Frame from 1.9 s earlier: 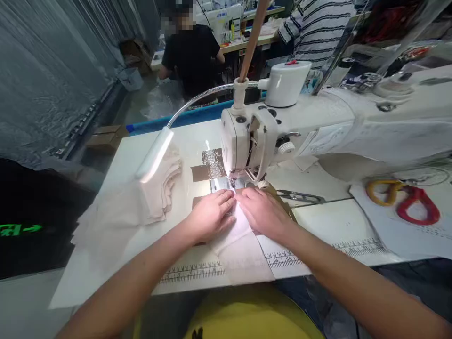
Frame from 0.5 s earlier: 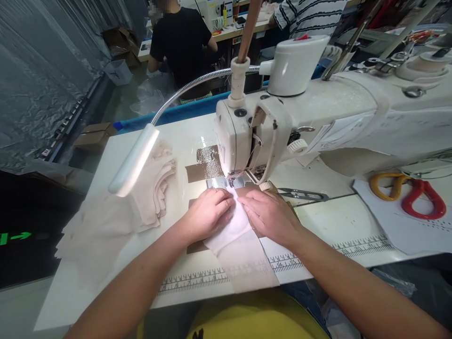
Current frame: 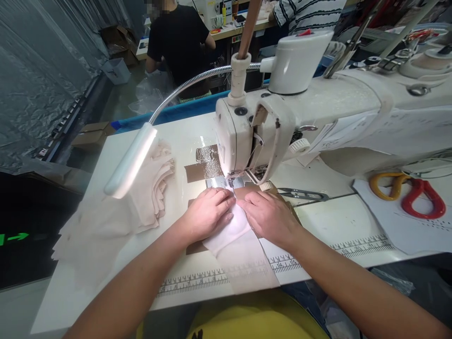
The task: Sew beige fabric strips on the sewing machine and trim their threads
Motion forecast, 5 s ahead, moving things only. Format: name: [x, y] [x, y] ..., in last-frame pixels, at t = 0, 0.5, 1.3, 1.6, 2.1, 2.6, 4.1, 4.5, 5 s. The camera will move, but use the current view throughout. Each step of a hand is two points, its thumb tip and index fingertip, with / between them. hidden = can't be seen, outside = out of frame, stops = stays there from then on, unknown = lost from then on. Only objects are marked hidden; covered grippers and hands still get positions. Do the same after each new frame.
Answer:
left hand: [232, 213]/[238, 200] [232, 214]/[235, 199] [230, 213]/[234, 209] [231, 214]/[237, 204] [230, 214]/[234, 205] [231, 219]/[235, 210] [230, 213]/[235, 198] [228, 212]/[237, 206] [229, 215]/[233, 206]
right hand: [250, 206]/[245, 210] [247, 206]/[242, 208] [253, 238]/[247, 229] [253, 238]/[247, 230] [253, 239]/[247, 229] [251, 235]/[244, 224] [246, 226]/[241, 216] [243, 222]/[240, 212] [244, 222]/[239, 212]

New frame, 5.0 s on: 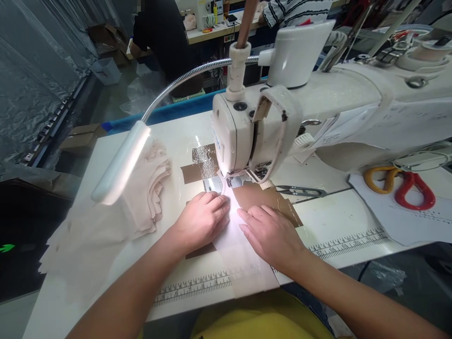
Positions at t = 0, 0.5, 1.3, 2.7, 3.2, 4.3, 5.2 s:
beige fabric piece: [236, 239] [234, 235] [233, 231] [186, 262] outside [210, 248] [207, 249]
left hand: [229, 216]/[233, 206] [223, 205]/[228, 196] [214, 196]/[220, 185] [195, 306]/[200, 283] [114, 314]/[116, 311] [231, 273]/[208, 217] [226, 268]/[210, 219]
right hand: [244, 222]/[239, 212] [241, 211]/[238, 210] [234, 199]/[228, 190] [231, 207]/[225, 206] [255, 241]/[276, 251] [231, 242]/[243, 201] [228, 255]/[232, 208]

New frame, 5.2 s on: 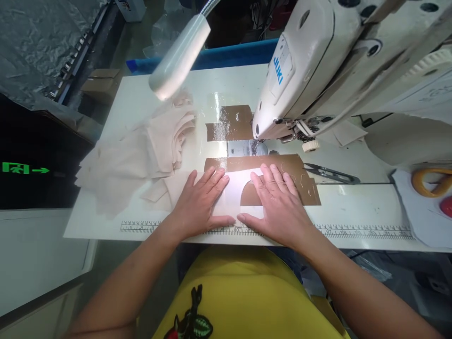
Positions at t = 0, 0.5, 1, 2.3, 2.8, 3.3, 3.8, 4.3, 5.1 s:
beige fabric piece: [226, 196] [224, 201] [203, 195] [124, 148] [122, 153] [132, 157] stops
beige fabric piece: [346, 132] [346, 132] [346, 132] [346, 132] [346, 132] [348, 130] [349, 129] [413, 176] [254, 235]
left hand: [236, 219]/[228, 177] [234, 230]/[225, 178] [159, 196]/[155, 190] [137, 167]/[137, 147] [171, 172]/[178, 156] [191, 215]/[200, 193] [198, 216]/[210, 200] [209, 229]/[224, 209] [258, 206]/[237, 232]
right hand: [238, 211]/[252, 173] [241, 213]/[253, 174] [259, 174]/[259, 176] [206, 151]/[201, 142] [247, 185]/[238, 178] unknown

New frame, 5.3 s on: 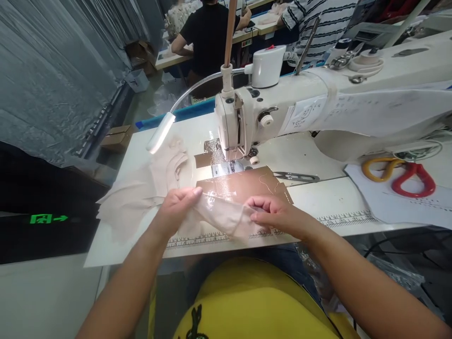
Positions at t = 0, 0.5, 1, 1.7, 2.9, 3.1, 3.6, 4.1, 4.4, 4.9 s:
beige fabric piece: [220, 215] [211, 213] [228, 202] [220, 175] [223, 165] [219, 154] [220, 158] [217, 157] stops
left hand: [201, 189]/[197, 208] [193, 187]/[186, 198] [218, 195]/[220, 189] [223, 169]/[225, 163] [221, 169]/[224, 161] [226, 187]/[232, 175] [235, 200]/[239, 186] stops
right hand: [247, 217]/[248, 219] [266, 221]/[270, 228] unknown

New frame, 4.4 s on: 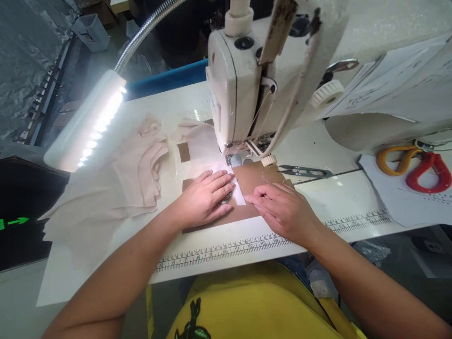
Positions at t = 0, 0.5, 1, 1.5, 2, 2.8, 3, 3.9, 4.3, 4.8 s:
left hand: [231, 207]/[236, 186] [231, 206]/[235, 187] [232, 206]/[237, 188] [232, 205]/[237, 188] [232, 205]/[236, 187] [230, 198]/[236, 182] [233, 200]/[236, 183] [230, 198]/[232, 185] [228, 193]/[231, 176] [228, 194]/[233, 176]
right hand: [262, 201]/[247, 200] [262, 203]/[245, 202] [263, 204]/[246, 202] [263, 205]/[246, 202] [263, 204]/[246, 201] [257, 206]/[243, 203] [257, 206]/[243, 204] [255, 207]/[241, 205] [254, 202]/[238, 201] [252, 201]/[239, 201]

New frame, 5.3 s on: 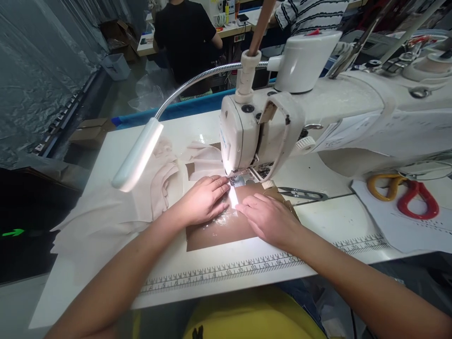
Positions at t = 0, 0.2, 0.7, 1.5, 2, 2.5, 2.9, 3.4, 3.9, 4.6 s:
beige fabric piece: [210, 166] [210, 166] [209, 163] [208, 161] [206, 160] [191, 172] [194, 233] [210, 254] [210, 257] [211, 253]
left hand: [229, 205]/[234, 187] [231, 211]/[236, 195] [230, 204]/[234, 188] [227, 202]/[234, 190] [227, 196]/[232, 182] [204, 189]/[201, 187] [211, 270]/[207, 264] [209, 253]/[211, 229] [219, 237]/[218, 244] [212, 239]/[206, 240]
right hand: [251, 212]/[239, 212] [250, 212]/[239, 212] [249, 205]/[237, 205] [248, 195]/[233, 193] [248, 195]/[234, 191] [247, 195]/[234, 192] [239, 207]/[228, 200] [238, 216]/[235, 220] [245, 214]/[238, 207] [246, 212]/[246, 216]

